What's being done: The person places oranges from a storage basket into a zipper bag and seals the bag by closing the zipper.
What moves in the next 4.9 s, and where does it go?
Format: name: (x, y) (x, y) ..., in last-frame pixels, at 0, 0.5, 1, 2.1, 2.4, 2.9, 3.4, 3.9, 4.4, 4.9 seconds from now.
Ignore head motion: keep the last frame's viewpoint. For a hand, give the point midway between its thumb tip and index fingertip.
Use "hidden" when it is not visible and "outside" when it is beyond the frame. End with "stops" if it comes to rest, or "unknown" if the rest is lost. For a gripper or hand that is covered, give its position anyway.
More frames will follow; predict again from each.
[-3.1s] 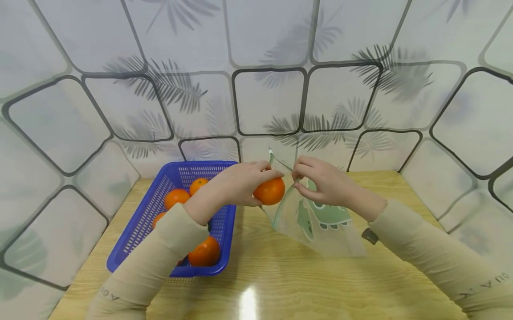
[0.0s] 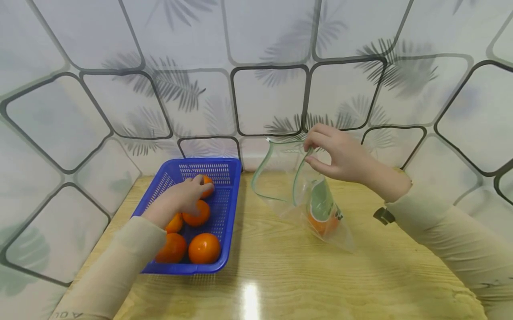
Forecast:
orange: (196, 212) (196, 212) (197, 212) (199, 208) (202, 204) (203, 201) (207, 192) (216, 180) (227, 171) (242, 166)
left hand: (206, 199) (204, 210) (203, 211) (205, 208) (208, 206) (209, 203) (212, 194) (220, 183) (229, 175) (244, 172)

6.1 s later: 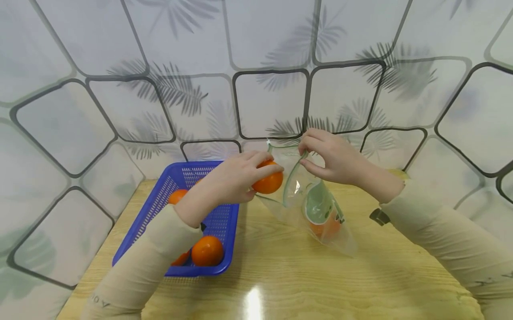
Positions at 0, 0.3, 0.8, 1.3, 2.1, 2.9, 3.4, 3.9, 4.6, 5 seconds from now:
orange: (267, 177) (268, 180) (267, 182) (307, 220) stops
left hand: (268, 179) (269, 182) (270, 185) (268, 185) (249, 183) (227, 178) (218, 177) (215, 178) (215, 181) (215, 185)

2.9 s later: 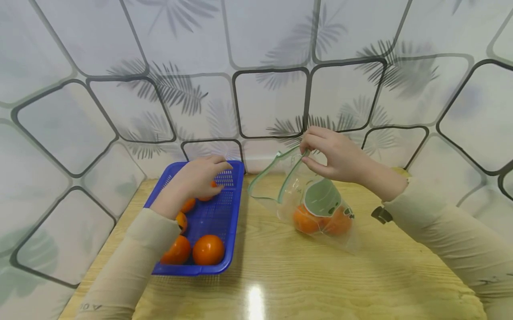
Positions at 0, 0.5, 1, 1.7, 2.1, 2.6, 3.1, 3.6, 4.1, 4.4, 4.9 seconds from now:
left hand: (228, 178) (219, 176) (215, 177) (216, 181) (216, 184) (213, 187) (213, 187) (213, 187) (214, 189) (214, 187) (212, 184)

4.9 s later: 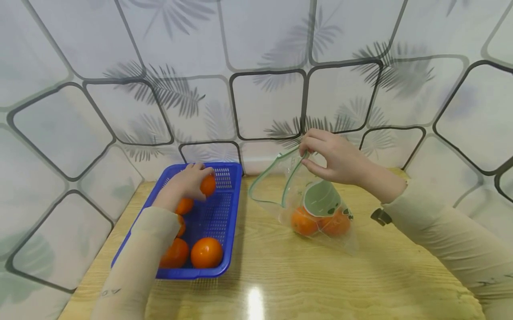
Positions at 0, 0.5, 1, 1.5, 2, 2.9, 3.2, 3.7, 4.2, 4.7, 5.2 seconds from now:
orange: (204, 185) (210, 183) (222, 181) (231, 179) (241, 178) (263, 181) (266, 185) (267, 187) (286, 210) stops
left hand: (210, 186) (216, 184) (227, 185) (236, 184) (245, 183) (267, 185) (269, 189) (270, 190) (269, 193) (259, 194) (249, 193)

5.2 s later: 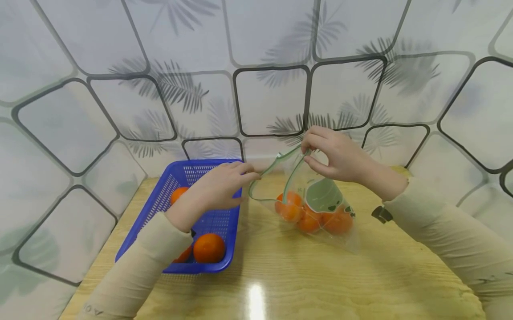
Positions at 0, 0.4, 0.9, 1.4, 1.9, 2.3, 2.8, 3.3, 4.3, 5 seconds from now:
left hand: (252, 188) (242, 189) (229, 187) (215, 184) (205, 184) (198, 185) (194, 188) (191, 194) stops

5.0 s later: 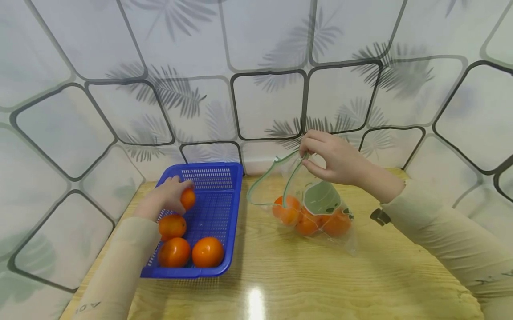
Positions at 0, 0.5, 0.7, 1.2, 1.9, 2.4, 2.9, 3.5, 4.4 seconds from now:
orange: (183, 197) (189, 194) (194, 193) (206, 192) (225, 191) (232, 189) (238, 186) (251, 185) (270, 181)
left hand: (189, 199) (197, 195) (202, 195) (212, 193) (229, 196) (236, 194) (242, 192) (255, 192) (274, 186)

